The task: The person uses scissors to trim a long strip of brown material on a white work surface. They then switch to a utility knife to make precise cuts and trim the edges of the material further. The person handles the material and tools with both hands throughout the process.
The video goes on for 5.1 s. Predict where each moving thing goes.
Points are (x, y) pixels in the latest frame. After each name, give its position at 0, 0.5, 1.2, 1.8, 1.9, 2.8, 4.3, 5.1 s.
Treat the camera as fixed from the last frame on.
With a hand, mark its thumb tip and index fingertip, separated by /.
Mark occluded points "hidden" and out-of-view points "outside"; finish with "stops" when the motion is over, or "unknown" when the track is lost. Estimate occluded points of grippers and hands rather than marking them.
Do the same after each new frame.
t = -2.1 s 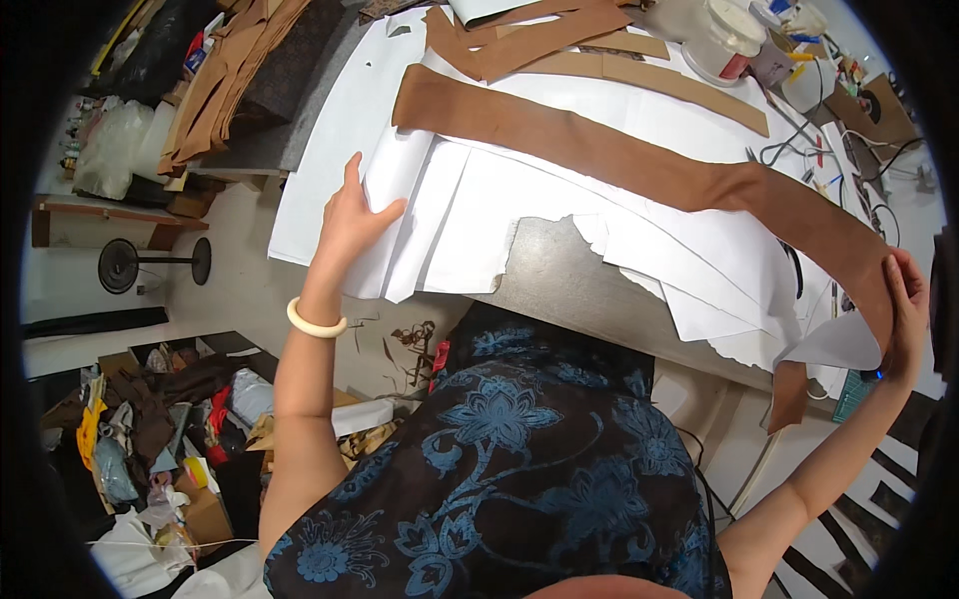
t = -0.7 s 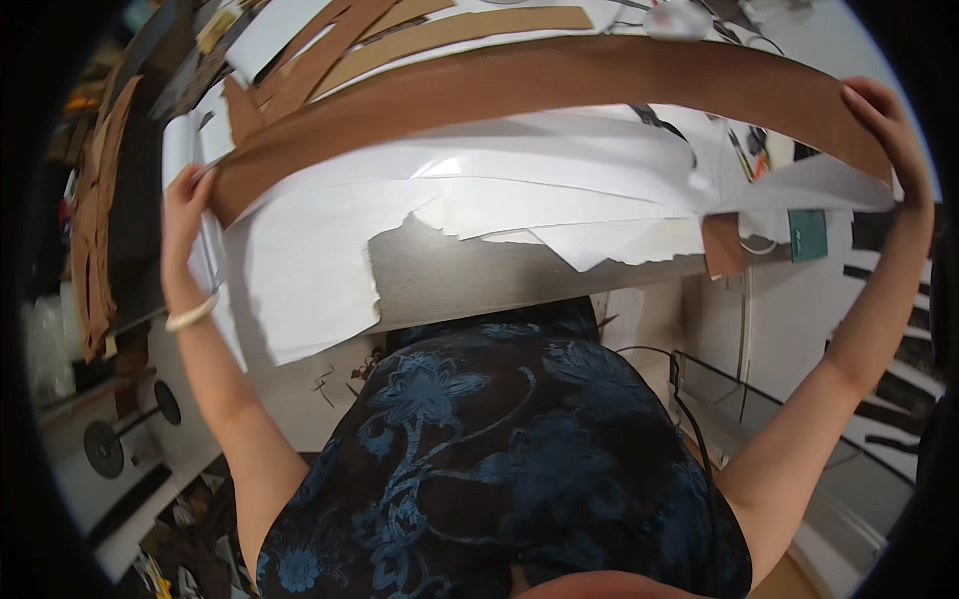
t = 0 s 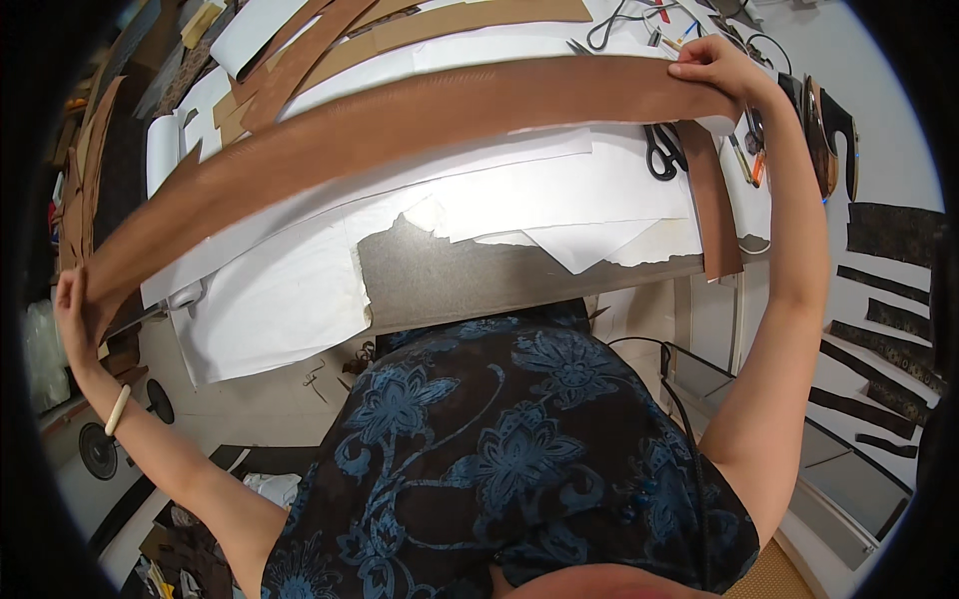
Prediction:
long brown fabric strip: (420, 114) (404, 70) (459, 150) (487, 131) (490, 126) (489, 135) (484, 134) (434, 150)
white backing strip: (716, 126) (741, 127) (496, 171) (247, 282) (252, 283) (257, 284) (259, 281) (705, 128)
right hand: (669, 71)/(687, 79) (727, 53)/(730, 49) (651, 79)/(662, 65) (561, 80)/(576, 79) (559, 78)/(576, 78) (578, 92)/(593, 86) (542, 142)/(541, 119) (550, 139)/(545, 117)

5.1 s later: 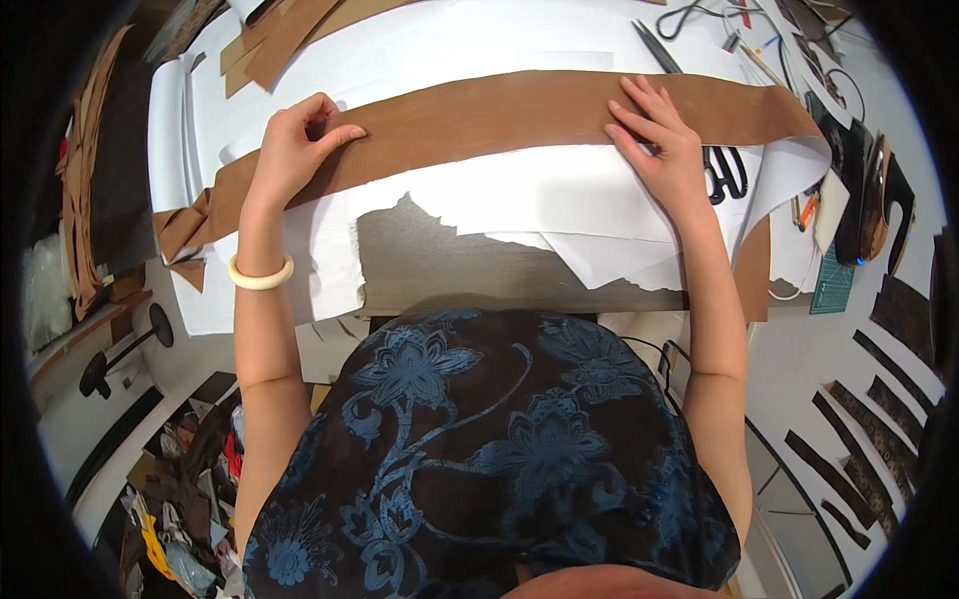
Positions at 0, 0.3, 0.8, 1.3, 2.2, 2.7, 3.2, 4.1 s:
long brown fabric strip: (487, 114) (468, 113) (468, 110) (467, 115) (467, 117) (469, 102) (471, 106) (505, 99)
white backing strip: (782, 174) (781, 168) (780, 167) (780, 169) (781, 168) (256, 251) stops
left hand: (355, 124)/(327, 129) (333, 114)/(317, 127) (336, 108)/(316, 118) (334, 123)/(312, 129) (340, 144)/(306, 129) (525, 156)/(543, 123) (521, 157)/(538, 126) (587, 202)/(586, 119)

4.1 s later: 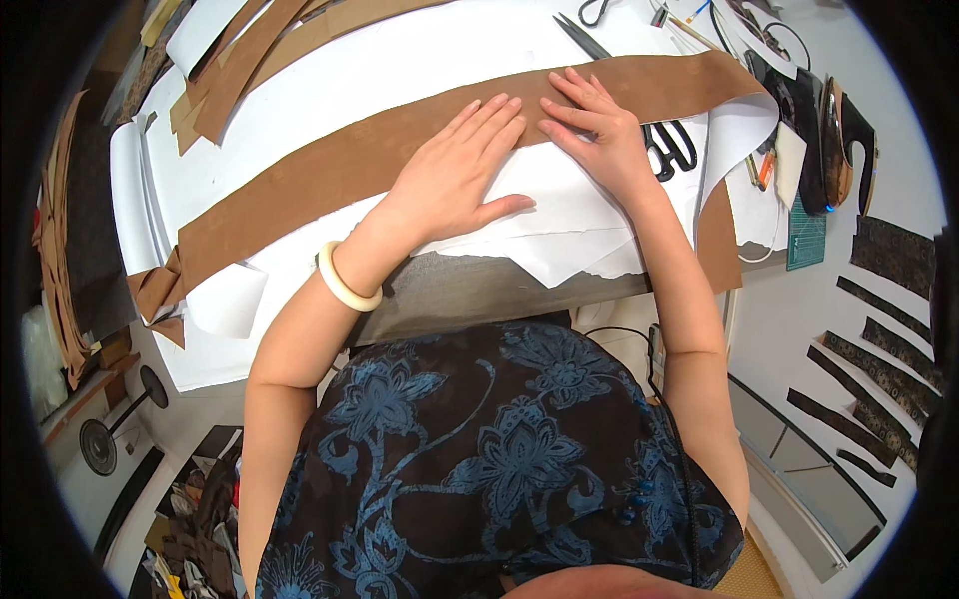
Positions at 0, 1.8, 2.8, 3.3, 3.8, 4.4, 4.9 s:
yellow-handled mini iron: hidden hidden (613, 103) (850, 128) hidden (557, 58) (607, 47)

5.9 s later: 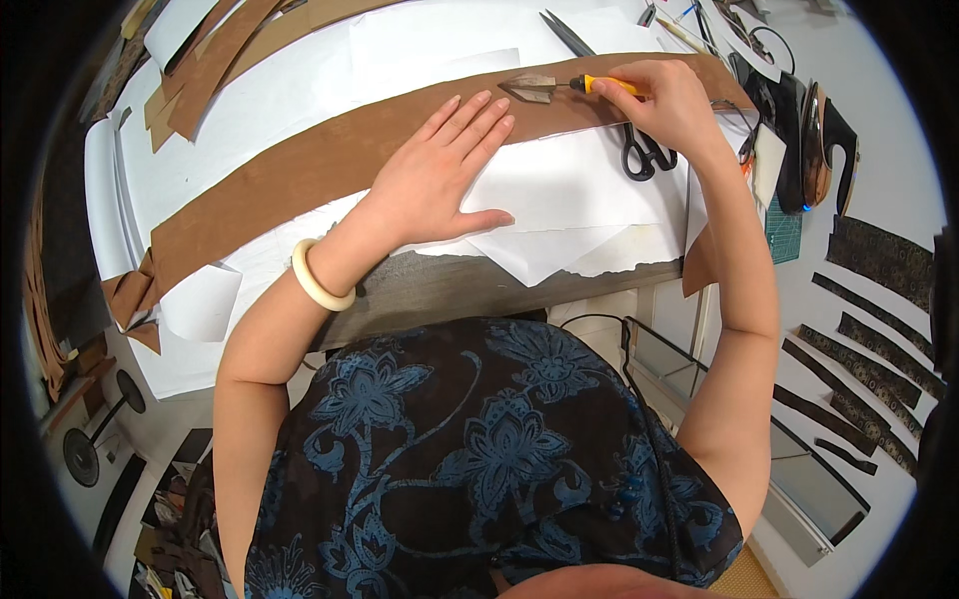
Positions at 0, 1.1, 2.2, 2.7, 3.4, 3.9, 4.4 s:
long brown fabric strip: hidden (408, 117) (411, 129) (408, 130) (405, 130) (407, 132) (392, 134)
yellow-handled mini iron: (578, 84) (591, 96) (585, 81) (578, 99) (561, 77) (547, 84) (538, 106)
right hand: (596, 86)/(609, 83) (608, 96)/(618, 92) (600, 84)/(613, 77) (598, 101)/(613, 93) (577, 81)/(587, 71) (563, 84)/(576, 78) (555, 103)/(573, 98)

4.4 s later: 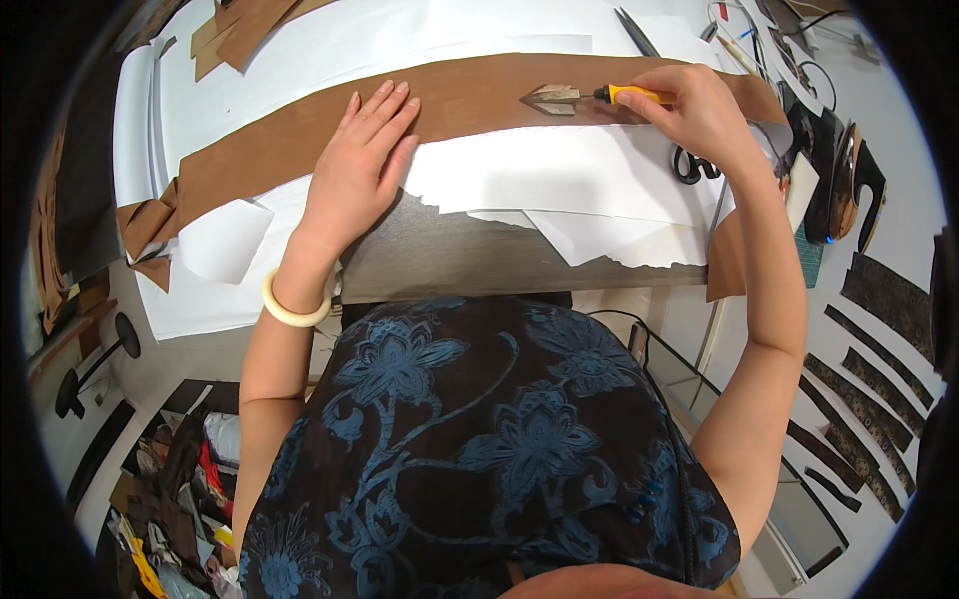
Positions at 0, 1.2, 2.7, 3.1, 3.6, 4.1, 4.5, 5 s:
long brown fabric strip: (457, 96) (428, 89) (462, 97) (446, 100) (425, 104) (417, 107) (398, 111) (361, 119)
yellow-handled mini iron: (604, 94) (596, 89) (565, 83) (553, 64) (533, 90) (502, 73) (483, 83) (468, 86)
left hand: (410, 141)/(420, 101) (474, 179)/(479, 116) (467, 195)/(451, 110) (448, 195)/(421, 116) (415, 187)/(387, 117) (410, 190)/(384, 119) (392, 187)/(345, 126) (271, 194)/(274, 153)
right hand: (622, 94)/(636, 94) (614, 91)/(626, 91) (583, 84)/(597, 82) (570, 66)/(586, 62) (549, 91)/(570, 87) (519, 75)/(541, 71) (497, 83)/(520, 77) (481, 85)/(504, 76)

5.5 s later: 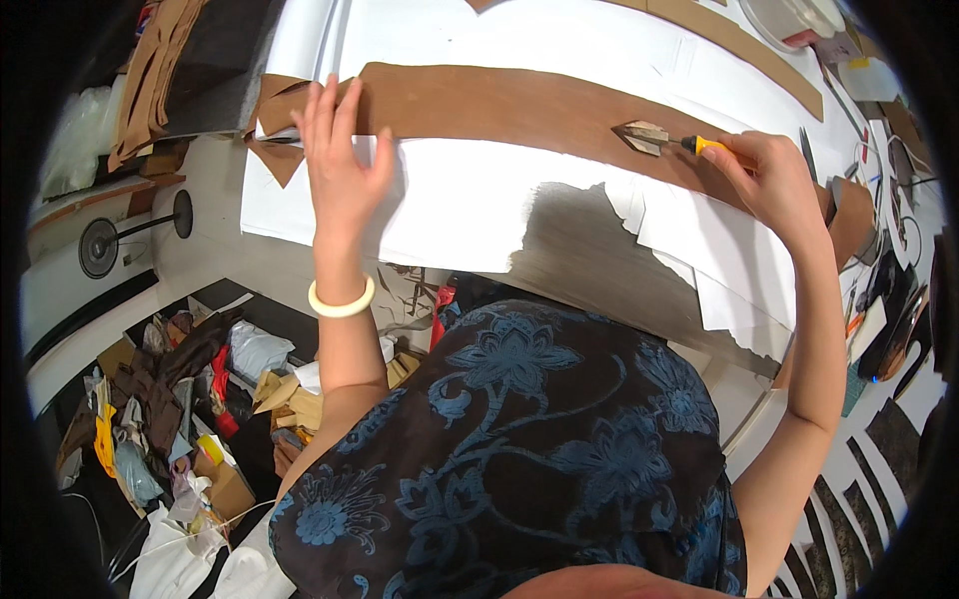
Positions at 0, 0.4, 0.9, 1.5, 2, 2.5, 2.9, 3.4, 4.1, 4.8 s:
long brown fabric strip: (562, 117) (554, 113) (543, 109) (587, 119) (587, 119) (570, 113) (579, 125) (571, 104) (549, 129) (557, 119)
white backing strip: (364, 153) (312, 127) (320, 109) (284, 123) (314, 133) (330, 103) (389, 137) stops
yellow-handled mini iron: (691, 144) (691, 144) (693, 144) (709, 123) (735, 94) (763, 117) (793, 135) stops
left hand: (378, 135)/(368, 82) (263, 139)/(239, 134) (279, 97)/(269, 62) (377, 119)/(387, 94) (384, 141)/(389, 130) (315, 127)/(307, 113) (350, 102)/(365, 54) (285, 60)/(293, 40) (223, 161)/(225, 125) (208, 130)/(196, 103)
right hand: (707, 152)/(718, 148) (710, 152)/(724, 152) (710, 150)/(723, 150) (732, 134)/(737, 133) (738, 117)/(748, 120) (765, 140)/(775, 140) (788, 154)/(798, 154) stops

